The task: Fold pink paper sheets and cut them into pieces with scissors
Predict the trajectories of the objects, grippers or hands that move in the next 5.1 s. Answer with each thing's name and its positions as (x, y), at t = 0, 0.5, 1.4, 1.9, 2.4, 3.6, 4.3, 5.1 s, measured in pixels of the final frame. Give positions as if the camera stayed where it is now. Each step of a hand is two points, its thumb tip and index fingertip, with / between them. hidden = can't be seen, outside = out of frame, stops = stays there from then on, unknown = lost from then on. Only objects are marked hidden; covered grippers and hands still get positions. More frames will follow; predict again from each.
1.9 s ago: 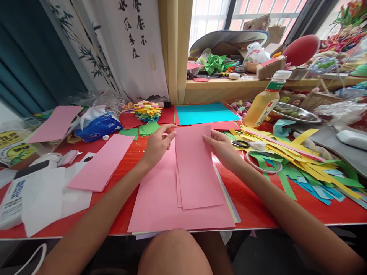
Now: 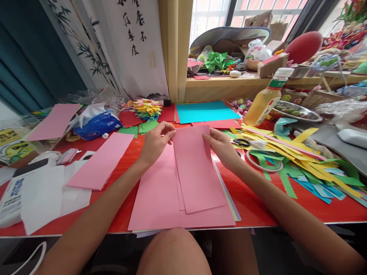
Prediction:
narrow stack of pink paper sheets: (196, 167) (194, 167) (192, 168) (196, 166) (194, 165) (196, 136) (196, 135) (179, 126)
black-handled scissors: (240, 142) (240, 142) (240, 142) (240, 142) (240, 142) (240, 142) (240, 142) (232, 149)
left hand: (176, 132)/(176, 132) (176, 131)/(175, 131) (174, 129)/(178, 130) (176, 132)/(179, 125) (175, 131)/(178, 126) (186, 140)/(185, 134) (185, 139)/(184, 136) (176, 135)/(175, 133)
right hand: (204, 132)/(197, 134) (204, 133)/(196, 133) (201, 137)/(194, 133) (204, 135)/(198, 132) (202, 135)/(196, 133) (209, 132)/(203, 129) (207, 131)/(202, 128) (232, 151)/(229, 148)

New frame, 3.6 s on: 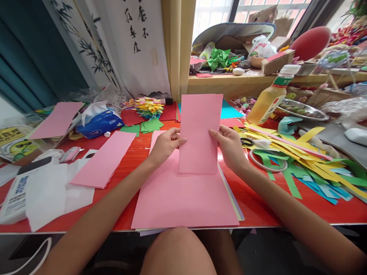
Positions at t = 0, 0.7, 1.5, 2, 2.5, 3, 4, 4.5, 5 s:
narrow stack of pink paper sheets: (200, 134) (199, 134) (181, 125) (177, 119) (167, 112) stops
black-handled scissors: (246, 142) (246, 142) (235, 148) (232, 139) (221, 130) (237, 128) (251, 115) (249, 119) (243, 120)
left hand: (189, 138)/(187, 133) (188, 137)/(187, 135) (178, 133)/(177, 132) (172, 128)/(173, 125) (165, 123)/(165, 120) stops
right hand: (212, 130)/(206, 128) (211, 130)/(205, 127) (235, 150)/(232, 147) (236, 141)/(231, 138) (220, 133)/(218, 129) (238, 129)/(239, 123) (253, 119)/(253, 110) (247, 119)/(249, 113) (231, 117)/(225, 120)

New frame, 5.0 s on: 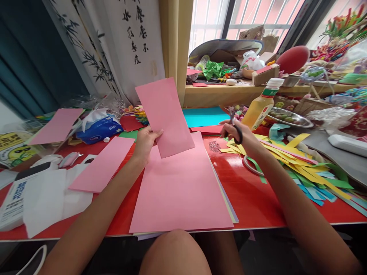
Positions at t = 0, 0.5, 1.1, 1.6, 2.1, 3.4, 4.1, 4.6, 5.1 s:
narrow stack of pink paper sheets: (166, 118) (151, 108) (157, 109) (157, 109) (156, 108) (159, 108) (163, 111) (167, 117) (170, 120)
black-handled scissors: (234, 128) (199, 150) stops
left hand: (164, 130)/(164, 126) (154, 124)/(154, 121) (160, 126)/(160, 121) (160, 126)/(160, 121) (160, 126)/(160, 121) (161, 125)/(161, 120) (164, 127)/(164, 122) (166, 128)/(167, 124) (166, 129)/(166, 127)
right hand: (223, 125)/(218, 127) (194, 152)/(194, 161) (191, 153)/(194, 162) (192, 153)/(194, 161) (192, 154)/(191, 160) (191, 152)/(201, 163) (192, 151)/(198, 161) stops

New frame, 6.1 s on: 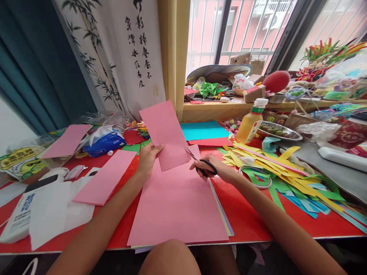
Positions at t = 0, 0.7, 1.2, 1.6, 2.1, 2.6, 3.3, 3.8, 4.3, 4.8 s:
narrow stack of pink paper sheets: (166, 137) (170, 139) (172, 137) (170, 137) (169, 137) (170, 138) (174, 141) (176, 143) (179, 144) (180, 145)
left hand: (164, 145)/(164, 141) (168, 147)/(167, 146) (169, 148)/(169, 146) (168, 147)/(168, 144) (168, 147)/(169, 144) (168, 146)/(169, 144) (172, 149)/(172, 147) (173, 150)/(174, 148) (174, 152)/(174, 151) (176, 153)/(175, 153)

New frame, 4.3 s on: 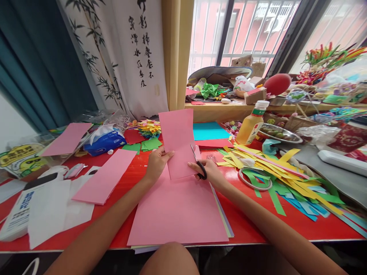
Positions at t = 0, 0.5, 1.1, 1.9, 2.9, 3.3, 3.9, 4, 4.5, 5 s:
narrow stack of pink paper sheets: (179, 144) (181, 146) (183, 147) (184, 149) (186, 150) (188, 151) (190, 152) (190, 152) (191, 153) (182, 149)
black-handled scissors: (197, 162) (198, 162) (199, 160) (201, 160) (202, 158) (204, 158) (206, 157) (206, 157) (206, 156) (221, 142)
left hand: (175, 152)/(175, 151) (176, 153)/(175, 153) (177, 154)/(178, 154) (179, 156)/(177, 159) (182, 157)/(182, 156) (183, 158)/(183, 157) (185, 159)/(185, 157) (185, 159)/(185, 157) (187, 160)/(187, 156) (178, 155)/(179, 153)
right hand: (190, 164)/(198, 173) (191, 163)/(200, 171) (192, 162)/(204, 170) (193, 160)/(206, 169) (196, 160)/(206, 168) (197, 159)/(206, 167) (199, 158)/(207, 166) (198, 158)/(207, 166) (199, 157)/(207, 166) (215, 141)/(209, 145)

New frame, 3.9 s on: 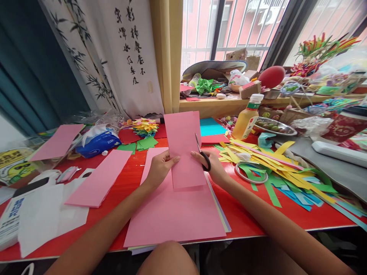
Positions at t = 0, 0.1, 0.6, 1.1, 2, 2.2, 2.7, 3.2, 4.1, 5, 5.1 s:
narrow stack of pink paper sheets: (185, 150) (185, 150) (186, 150) (177, 146) (184, 167) (180, 164) (175, 157) (180, 162) (181, 162) (184, 167) (184, 167)
black-handled scissors: (201, 154) (201, 154) (201, 153) (215, 137) (207, 146) (207, 145) (198, 159) stops
left hand: (180, 157)/(180, 155) (180, 156)/(180, 154) (182, 158)/(182, 154) (173, 153)/(174, 151) (183, 159)/(184, 155) (178, 154)/(178, 151) (171, 150)/(171, 146) (177, 154)/(177, 149) (179, 155)/(178, 149) (183, 158)/(183, 153) (182, 158)/(183, 154)
right hand: (194, 155)/(202, 163) (193, 155)/(203, 163) (193, 154)/(203, 163) (209, 137)/(204, 141) (196, 151)/(201, 149) (198, 149)/(201, 144) (192, 160)/(201, 172) (189, 157)/(201, 169) stops

